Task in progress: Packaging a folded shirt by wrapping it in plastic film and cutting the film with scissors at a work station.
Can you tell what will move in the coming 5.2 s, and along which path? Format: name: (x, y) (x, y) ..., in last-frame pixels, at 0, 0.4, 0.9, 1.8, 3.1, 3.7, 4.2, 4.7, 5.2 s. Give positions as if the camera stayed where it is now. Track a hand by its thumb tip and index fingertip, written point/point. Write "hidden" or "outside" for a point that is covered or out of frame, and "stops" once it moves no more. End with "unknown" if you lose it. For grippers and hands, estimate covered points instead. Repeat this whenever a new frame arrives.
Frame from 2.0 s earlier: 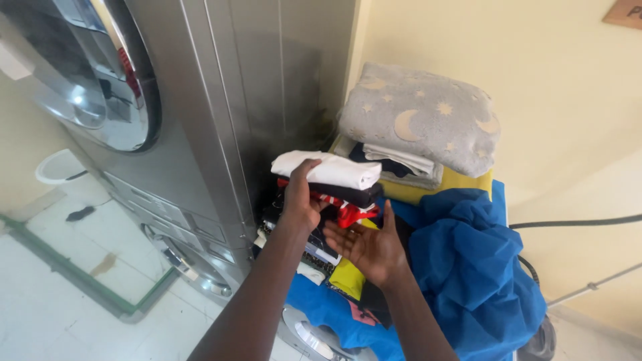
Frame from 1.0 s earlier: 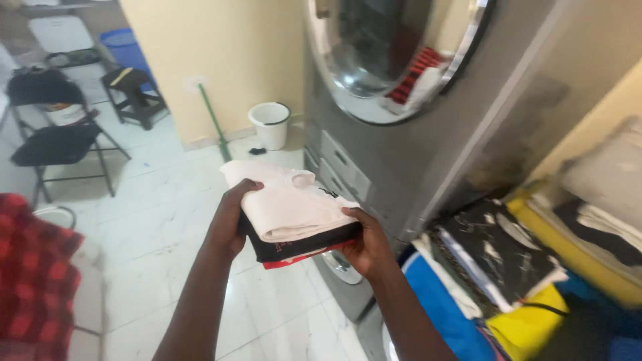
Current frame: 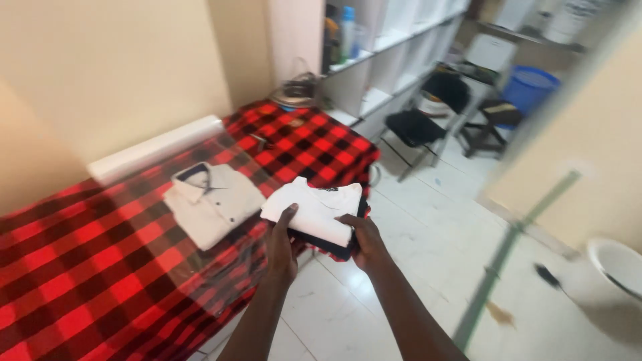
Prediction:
stack of folded T-shirts, white on top: (314, 214) (243, 195) (218, 193) stops
clear plastic film sheet: (216, 266) (216, 266) (216, 266) (243, 217) (244, 218) (253, 203) (249, 165) (197, 154) (198, 157)
left hand: (297, 201)/(290, 211) (222, 192)/(213, 198) (209, 208)/(202, 210) (196, 275)/(194, 286) (219, 287)/(225, 295) (204, 280)/(208, 285) (160, 219)/(166, 221) (143, 211)/(146, 221) (155, 206)/(145, 210)
right hand: (334, 213)/(338, 213) (265, 191)/(271, 174) (240, 188)/(244, 176) (296, 209)/(301, 212) (305, 223)/(304, 227) (309, 195)/(310, 199) (283, 160)/(283, 164) (255, 135)/(256, 151) (257, 159)/(261, 158)

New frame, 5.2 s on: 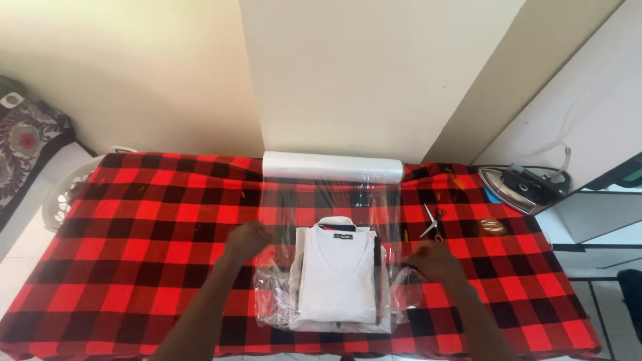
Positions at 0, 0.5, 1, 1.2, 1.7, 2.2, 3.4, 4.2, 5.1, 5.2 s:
clear plastic film sheet: (334, 281) (339, 286) (343, 278) (337, 274) (336, 274) (337, 264) (332, 256) (329, 228) (335, 243) (335, 243)
left hand: (276, 240)/(267, 233) (319, 314)/(323, 304) (332, 307)/(323, 276) (308, 270)/(309, 270) (303, 233)/(298, 238) (327, 257)/(313, 235) (273, 230)/(273, 229) (359, 228)/(351, 216) (366, 234)/(344, 221) (366, 233)/(346, 223)
right hand: (406, 261)/(411, 260) (365, 318)/(367, 308) (362, 263)/(369, 258) (363, 252)/(369, 243) (377, 287)/(379, 280) (406, 224)/(402, 218) (386, 232)/(385, 229) (342, 236)/(337, 227) (437, 242)/(432, 221) (434, 234)/(433, 220)

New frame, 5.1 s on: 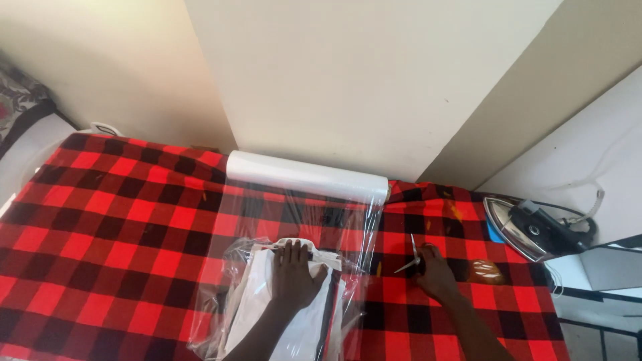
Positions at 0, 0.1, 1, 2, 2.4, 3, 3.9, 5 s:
scissors with red and black handles: (415, 261) (415, 261) (416, 262) (419, 262) (426, 262) (423, 229) (394, 202) (353, 196)
left hand: (325, 266)/(305, 245) (325, 266)/(306, 248) (331, 259)/(319, 239) (367, 235)/(349, 224) (381, 236)/(362, 231) (375, 235)/(369, 232) (379, 232)/(374, 233) (366, 234)/(360, 234)
right hand: (418, 276)/(416, 251) (415, 269)/(416, 252) (415, 269)/(418, 253) (437, 283)/(436, 266) (435, 277)/(440, 272) (430, 244)/(429, 245) (406, 212)/(408, 201) (364, 209)/(369, 193)

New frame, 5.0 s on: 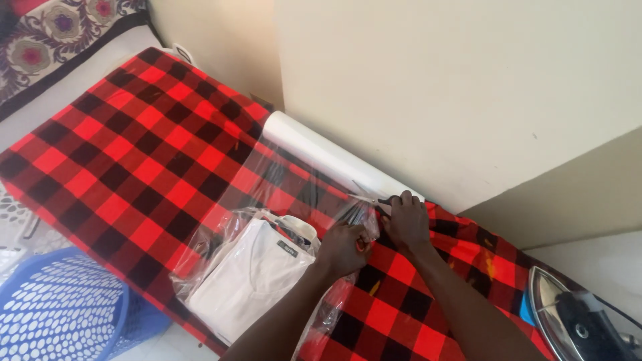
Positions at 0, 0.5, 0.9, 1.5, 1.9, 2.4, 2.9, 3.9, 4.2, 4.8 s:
clear plastic film sheet: (271, 256) (262, 250) (253, 245) (247, 242) (244, 240) (242, 241) (245, 244) (264, 236) (261, 240) (253, 232)
scissors with red and black handles: (375, 202) (342, 185) (316, 173) (301, 165) (288, 153) (291, 162) (296, 181) (282, 148) (276, 147) (228, 97)
left hand: (371, 247)/(365, 245) (358, 250)/(352, 244) (342, 252)/(336, 247) (329, 259)/(330, 260) (326, 262)/(330, 260) (325, 261)/(325, 261) (329, 264)/(331, 262) (296, 162)/(287, 173) (291, 166)/(288, 173) (288, 177)/(285, 181)
right hand: (384, 219)/(396, 205) (359, 202)/(368, 189) (338, 191)/(346, 177) (330, 183)/(332, 169) (311, 172)/(319, 160) (318, 186)/(326, 170) (323, 196)/(334, 210) (307, 165)/(316, 176) (297, 164)/(304, 176) (249, 121)/(258, 129)

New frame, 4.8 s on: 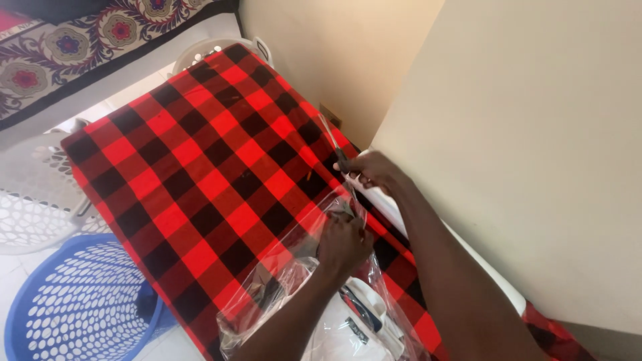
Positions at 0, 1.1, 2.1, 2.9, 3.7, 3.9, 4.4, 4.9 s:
clear plastic film sheet: (316, 291) (324, 333) (322, 336) (327, 334) (321, 334) (319, 335) (328, 326) (326, 327)
scissors with red and black handles: (337, 148) outside stops
left hand: (367, 236)/(361, 239) (354, 239)/(347, 244) (338, 252)/(329, 250) (357, 240)/(360, 213) (332, 296)/(335, 282) (332, 294)/(331, 286) (338, 279)/(335, 271) (373, 313)/(371, 304)
right hand: (338, 164)/(346, 173) outside outside/(451, 354) (467, 324)/(473, 312) (396, 353)/(396, 347) (397, 355)/(398, 344) (397, 344)/(399, 337) (395, 346)/(387, 343)

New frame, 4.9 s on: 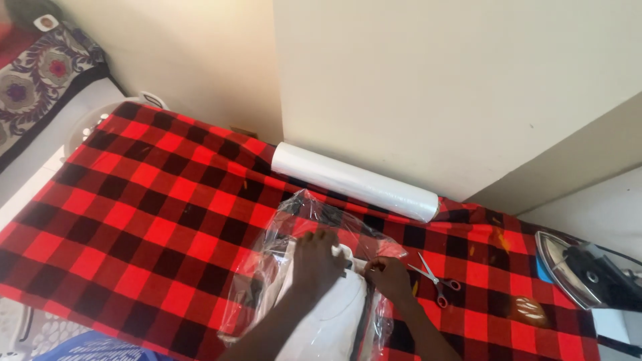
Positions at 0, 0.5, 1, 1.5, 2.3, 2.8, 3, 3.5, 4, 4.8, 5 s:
clear plastic film sheet: (313, 286) (311, 283) (308, 284) (309, 285) (303, 300) (302, 301) (304, 299) (295, 297) (301, 305) stops
left hand: (340, 252)/(336, 247) (347, 272)/(335, 250) (347, 272)/(336, 249) (350, 272)/(337, 248) (348, 274)/(334, 254) (349, 273)/(330, 252) (350, 273)/(330, 251) (351, 271)/(331, 245) (314, 249)/(325, 251) (273, 232)/(277, 235) (283, 221)/(268, 239)
right hand: (370, 272)/(365, 274) (359, 273)/(368, 252) (361, 271)/(370, 253) (377, 234)/(377, 236) (367, 303)/(361, 296) (363, 304)/(361, 305) (361, 237)/(370, 240) (321, 228)/(320, 228) (305, 254)/(307, 253) (298, 292)/(300, 268) (297, 293)/(297, 269)

